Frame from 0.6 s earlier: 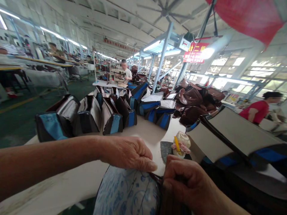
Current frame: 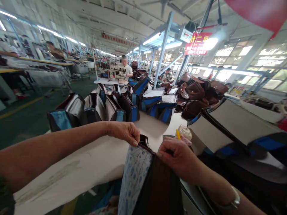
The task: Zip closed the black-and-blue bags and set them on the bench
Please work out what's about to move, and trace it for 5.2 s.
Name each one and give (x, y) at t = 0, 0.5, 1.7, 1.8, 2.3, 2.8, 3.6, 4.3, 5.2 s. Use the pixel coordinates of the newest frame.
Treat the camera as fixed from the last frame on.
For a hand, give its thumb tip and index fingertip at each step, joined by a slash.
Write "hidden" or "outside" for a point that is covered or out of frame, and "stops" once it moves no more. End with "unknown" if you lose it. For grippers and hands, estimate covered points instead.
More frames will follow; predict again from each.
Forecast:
black bag with brown and blue end stripes: (148, 179) (128, 180) (117, 188) (117, 188) (117, 189) (120, 188) stops
left hand: (139, 147)/(136, 146) (140, 169)/(143, 147) (137, 166)/(137, 168) (136, 166)/(136, 167) (134, 165)/(135, 167) (135, 162)/(131, 167) (132, 156)/(134, 161) (139, 165)/(131, 171) (132, 168)/(123, 168)
right hand: (158, 152)/(163, 161) (148, 134)/(145, 148) (137, 165)/(139, 161) (138, 166)/(140, 162) (140, 163)/(141, 161) (140, 162)/(142, 159) (143, 156)/(142, 161) (149, 172)/(137, 168) (135, 165)/(145, 172)

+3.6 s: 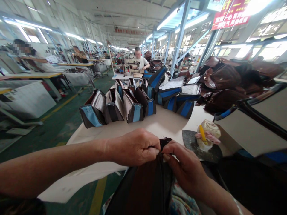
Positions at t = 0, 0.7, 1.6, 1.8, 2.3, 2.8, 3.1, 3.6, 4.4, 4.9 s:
black bag with brown and blue end stripes: (144, 184) (145, 187) (146, 187) (146, 185) (135, 178) (163, 160) (161, 163) (155, 180) (158, 182) (157, 183)
left hand: (155, 153)/(157, 159) (163, 165)/(155, 169) (156, 167)/(147, 164) (161, 168)/(156, 167) (155, 156)/(147, 157) (164, 162)/(171, 131) (159, 157)/(155, 146) (168, 175)/(172, 161) (176, 168)/(175, 168) (170, 159)/(172, 160)
right hand: (167, 154)/(165, 159) (177, 175)/(161, 168) (159, 164)/(171, 173) (158, 163)/(173, 172) (167, 154)/(165, 155) (157, 145)/(159, 148) (167, 158)/(174, 164) (174, 183)/(181, 170) (177, 167)/(179, 165) (178, 164)/(178, 165)

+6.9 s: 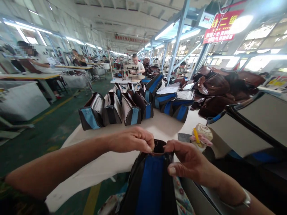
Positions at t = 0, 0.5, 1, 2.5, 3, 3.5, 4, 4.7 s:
black bag with brown and blue end stripes: (150, 179) (150, 182) (153, 182) (152, 177) (150, 177) (148, 178) (147, 177) (146, 170)
left hand: (155, 154)/(150, 157) (167, 165)/(162, 164) (173, 161)/(160, 161) (167, 146)/(154, 155) (171, 159)/(155, 164) (169, 162)/(158, 165) (168, 165)/(149, 161) (164, 156)/(152, 161)
right hand: (168, 171)/(166, 161) (174, 169)/(170, 151) (170, 158)/(171, 153) (170, 149)/(171, 162) (175, 139)/(168, 143) (174, 158)/(165, 154) (172, 158)/(168, 166) (176, 153)/(171, 149)

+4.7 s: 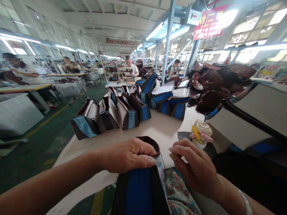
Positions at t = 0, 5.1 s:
black bag with brown and blue end stripes: (141, 184) (150, 85)

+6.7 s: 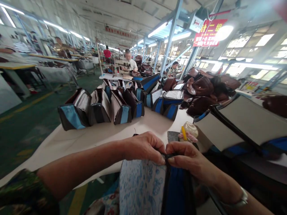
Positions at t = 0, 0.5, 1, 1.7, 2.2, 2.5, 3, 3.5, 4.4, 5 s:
black-and-blue bag with floral lining: (157, 185) (158, 184) (157, 183) (162, 191) (142, 176) (125, 186) (128, 187) (130, 185) (131, 185) (131, 188)
left hand: (166, 167)/(164, 162) (163, 160)/(161, 162) (169, 152)/(159, 163) (163, 167)/(160, 173) (145, 141)/(138, 143) (137, 161)/(142, 158) (147, 165)/(148, 164) (146, 164)/(146, 164) (146, 161)/(146, 159) (149, 157)/(146, 163)
right hand: (168, 162)/(170, 163) (168, 159)/(169, 161) (172, 162)/(165, 166) (174, 169)/(173, 173) (161, 146)/(160, 150) (148, 168)/(148, 161) (152, 169)/(150, 154) (150, 163)/(152, 161) (154, 159)/(154, 162) (155, 163)/(153, 166)

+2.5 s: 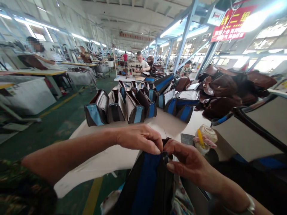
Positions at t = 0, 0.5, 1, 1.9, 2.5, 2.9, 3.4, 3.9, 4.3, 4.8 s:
black-and-blue bag with floral lining: (147, 179) (150, 180) (150, 179) (151, 179) (152, 182) (153, 184) (153, 183) (154, 178) (158, 178) (154, 173)
left hand: (158, 158)/(160, 155) (167, 163)/(166, 162) (166, 162)/(164, 162) (165, 159)/(164, 157) (169, 156)/(165, 161) (163, 158)/(165, 165) (172, 163)/(163, 165) (173, 147)/(161, 157) (171, 157)/(151, 154) (166, 146)/(152, 149)
right hand: (168, 165)/(167, 160) (174, 167)/(169, 153) (169, 161)/(171, 159) (173, 159)/(172, 161) (174, 162)/(172, 165) (176, 162)/(172, 165) (181, 167)/(172, 165) (175, 164)/(182, 176) (166, 158)/(181, 169) (175, 146)/(176, 159)

